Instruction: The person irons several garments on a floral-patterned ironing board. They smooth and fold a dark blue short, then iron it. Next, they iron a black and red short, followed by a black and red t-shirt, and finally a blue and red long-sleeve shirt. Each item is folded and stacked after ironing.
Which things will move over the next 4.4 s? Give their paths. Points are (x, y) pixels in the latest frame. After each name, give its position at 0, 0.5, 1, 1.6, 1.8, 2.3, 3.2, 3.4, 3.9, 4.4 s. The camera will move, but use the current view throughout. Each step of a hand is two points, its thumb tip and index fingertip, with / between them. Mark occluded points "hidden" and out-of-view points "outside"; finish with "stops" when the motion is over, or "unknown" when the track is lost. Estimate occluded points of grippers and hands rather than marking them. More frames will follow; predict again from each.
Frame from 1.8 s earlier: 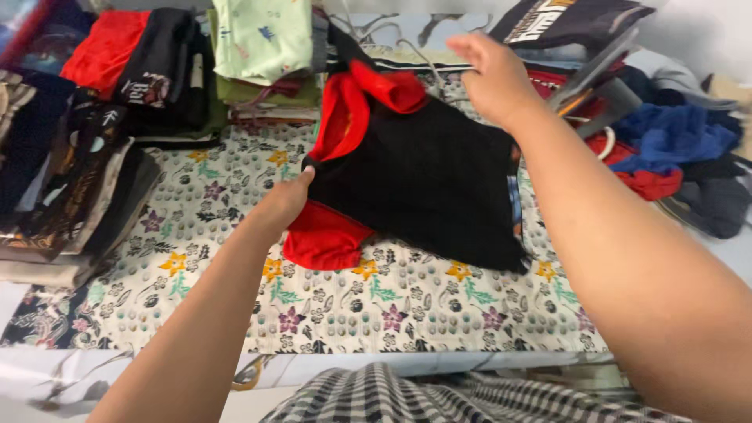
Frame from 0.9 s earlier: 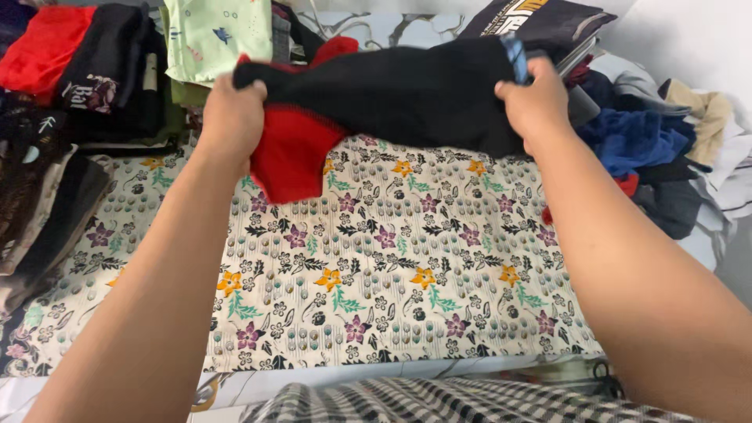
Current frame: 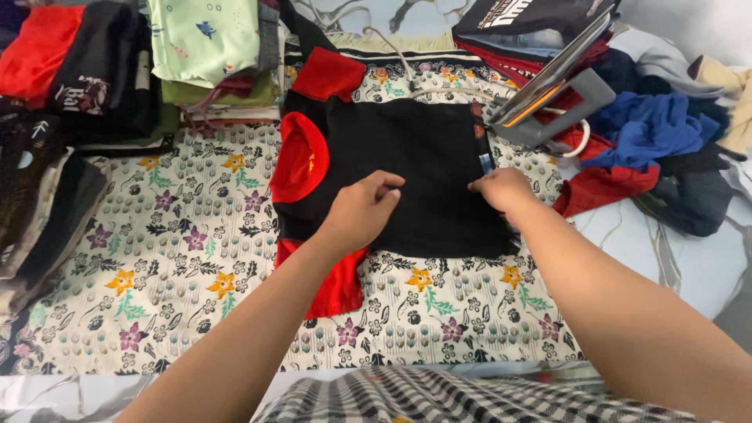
black t-shirt with red sleeves and collar: (382, 165) (376, 176) (370, 174) (367, 174) (365, 173) (358, 173) (372, 175) stops
left hand: (396, 194)/(397, 181) (439, 164)/(441, 163) (453, 140)/(438, 152) (438, 151)/(435, 158) (442, 145)/(434, 155) (402, 111)/(407, 111) (323, 160)/(286, 138) (322, 160)/(285, 137) (342, 177)/(332, 147) (288, 200)/(247, 187)
right hand: (470, 185)/(481, 184) (470, 171)/(485, 166) (455, 157)/(460, 150) (463, 170)/(483, 167) (458, 170)/(471, 174) (416, 164)/(414, 166) (393, 172)/(373, 108) (402, 168)/(391, 119) (434, 144)/(414, 146) (462, 180)/(472, 187)

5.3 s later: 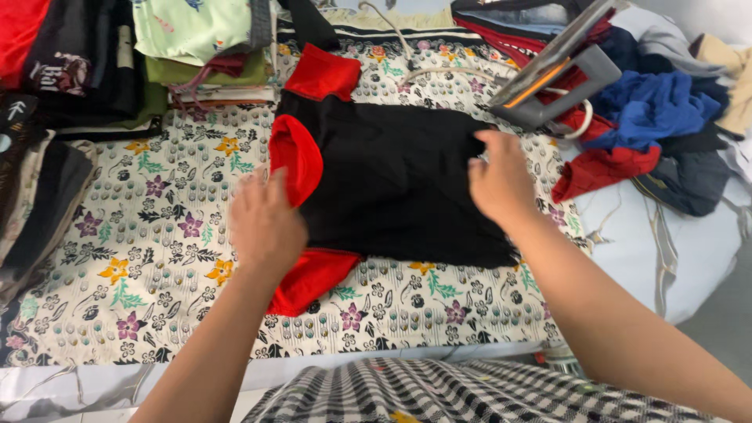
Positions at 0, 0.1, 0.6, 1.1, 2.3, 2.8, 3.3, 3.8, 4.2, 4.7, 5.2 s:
black t-shirt with red sleeves and collar: (382, 182) (376, 187) (389, 181) (383, 154) (384, 161) (391, 174) (376, 199) (385, 188) (392, 190) (374, 178) (392, 160)
grey iron with orange trim: (555, 76) (555, 76) (555, 76) (555, 76) (555, 76) (534, 75) (421, 170) (437, 136) (388, 124) (414, 130) (468, 170)
left hand: (296, 210)/(282, 173) (329, 201)/(317, 162) (298, 112)/(273, 118) (343, 115)/(318, 74) (291, 204)/(259, 199) (291, 194)/(276, 215) (292, 195)/(273, 203) (285, 193)/(270, 199) (294, 191)/(286, 197) (279, 193)/(272, 202) (303, 208)/(292, 224)
right hand: (473, 163)/(476, 137) (433, 178)/(433, 149) (452, 131)/(454, 105) (405, 125)/(409, 86) (508, 162)/(537, 157) (536, 53)/(551, 50) (413, 150)/(425, 143) (431, 117)/(442, 116) (383, 99)/(398, 92) (416, 103)/(426, 99) (463, 146)/(482, 143)

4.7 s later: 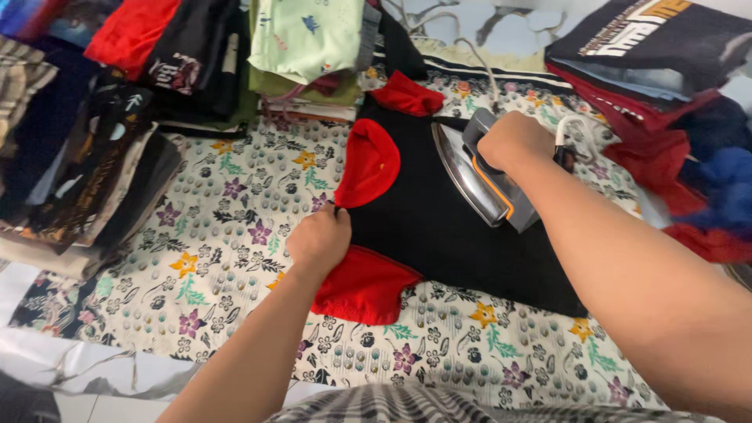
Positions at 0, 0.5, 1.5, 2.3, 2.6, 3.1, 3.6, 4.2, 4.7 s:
black t-shirt with red sleeves and collar: (437, 211) (459, 197) (459, 194) (466, 178) (446, 205) (439, 209) (441, 214) (445, 211) (432, 219)
grey iron with orange trim: (488, 170) (538, 221) (650, 248) stops
left hand: (342, 210)/(332, 216) (363, 229)/(348, 241) (338, 235)/(347, 247) (368, 176)/(349, 182) (337, 231)/(319, 240) (372, 237)/(355, 244) (392, 204)/(395, 161) (374, 117)/(364, 123) (301, 218)/(337, 207)
right hand: (495, 143)/(504, 140) (538, 196)/(559, 196) (571, 228)/(633, 198) (577, 213)/(586, 213) (552, 238)/(564, 234) (482, 251)/(484, 219) (509, 197)/(518, 171) (518, 177)/(531, 164) (550, 235)/(524, 214)

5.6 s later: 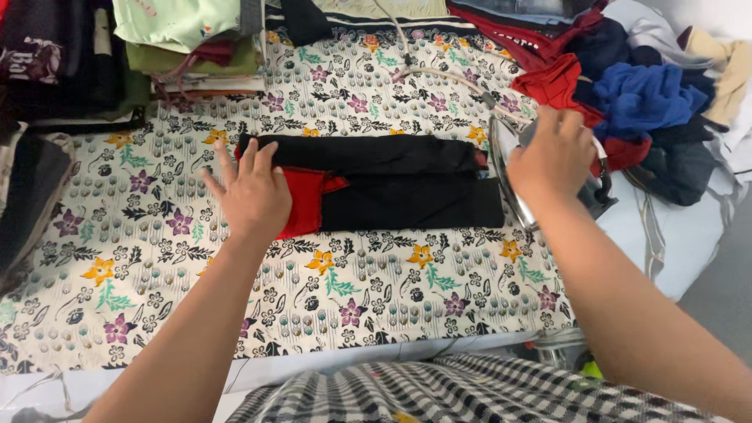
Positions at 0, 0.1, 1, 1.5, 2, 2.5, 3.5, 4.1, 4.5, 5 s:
black t-shirt with red sleeves and collar: (367, 184) (366, 183) (364, 186) (354, 183) (360, 191) (349, 183) (289, 187) (291, 194) (288, 195) (164, 102)
grey iron with orange trim: (546, 174) (538, 174) (510, 168) (547, 165) stops
left hand: (277, 168)/(270, 137) (288, 174)/(279, 140) (294, 189)/(278, 153) (247, 144)/(226, 159) (234, 153)/(224, 163) (237, 163)/(188, 155) (182, 187)/(199, 205) (218, 174)/(196, 168) (162, 171)/(157, 172) (39, 191)/(149, 196)
right hand: (519, 151)/(538, 116) (530, 148)/(554, 121) (513, 134)/(525, 132) (456, 150)/(473, 149) (441, 129)/(462, 143) (453, 145)/(488, 153) (253, 189)/(247, 170) (236, 259)/(226, 178) (259, 266)/(234, 213) (107, 45)/(103, 58)

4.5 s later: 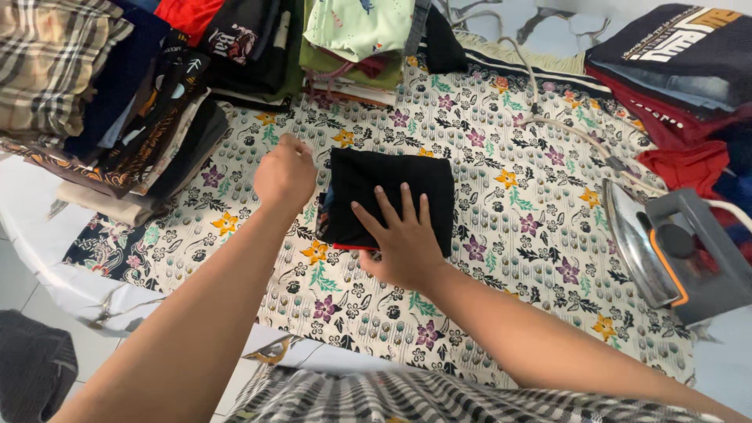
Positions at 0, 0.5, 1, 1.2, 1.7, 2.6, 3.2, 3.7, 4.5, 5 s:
black t-shirt with red sleeves and collar: (390, 200) (324, 96) outside outside (234, 14) stops
grey iron with orange trim: (670, 253) (670, 253) (681, 242) (686, 237) (700, 225) (691, 91) (706, 109) (687, 107) stops
blue pants with red web-patterned cuffs: (711, 170) (711, 170) (711, 170) (711, 170) (711, 170) (711, 170) (711, 170) outside (535, 194) (507, 189)
left hand: (307, 151)/(302, 151) (229, 144)/(292, 169) outside outside (399, 77)/(409, 79) (559, 158)/(543, 165) (584, 178)/(569, 185) (608, 213)/(595, 222) (386, 189)/(373, 191) (414, 158)/(393, 144)
right hand: (363, 256)/(358, 203) (333, 46)/(317, 54) outside outside (640, 138)/(668, 124) (684, 97)/(731, 81) (698, 151)/(748, 115) outside (650, 228)/(641, 226) (533, 195)/(543, 201)

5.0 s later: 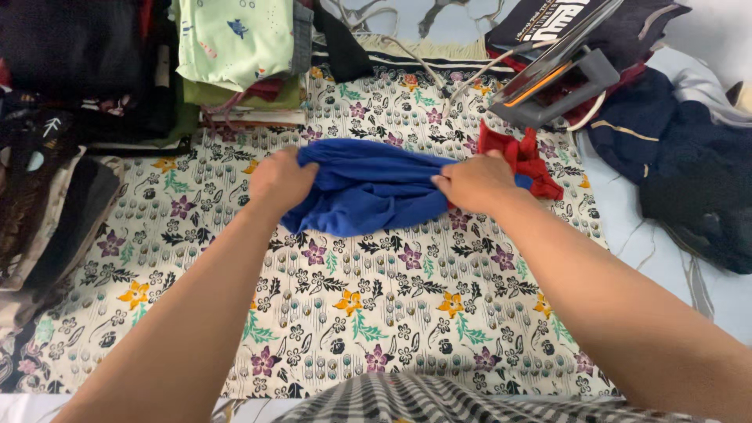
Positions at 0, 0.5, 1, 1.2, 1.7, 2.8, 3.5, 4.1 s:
blue pants with red web-patterned cuffs: (394, 186) (362, 199) (364, 183) (380, 157) (406, 211) (410, 185) (400, 103) (386, 199)
left hand: (317, 166)/(296, 156) (236, 173)/(206, 166) (246, 147)/(244, 144) (238, 161)/(234, 149) (272, 198)/(263, 214) (255, 159)/(255, 169) (166, 91)/(173, 109) (248, 206)/(236, 179)
right hand: (440, 182)/(453, 185) (542, 207)/(581, 191) (512, 130)/(509, 130) (593, 114)/(597, 108) (564, 203)/(567, 208) (573, 205)/(581, 216) (641, 118)/(642, 125) (522, 202)/(520, 162)

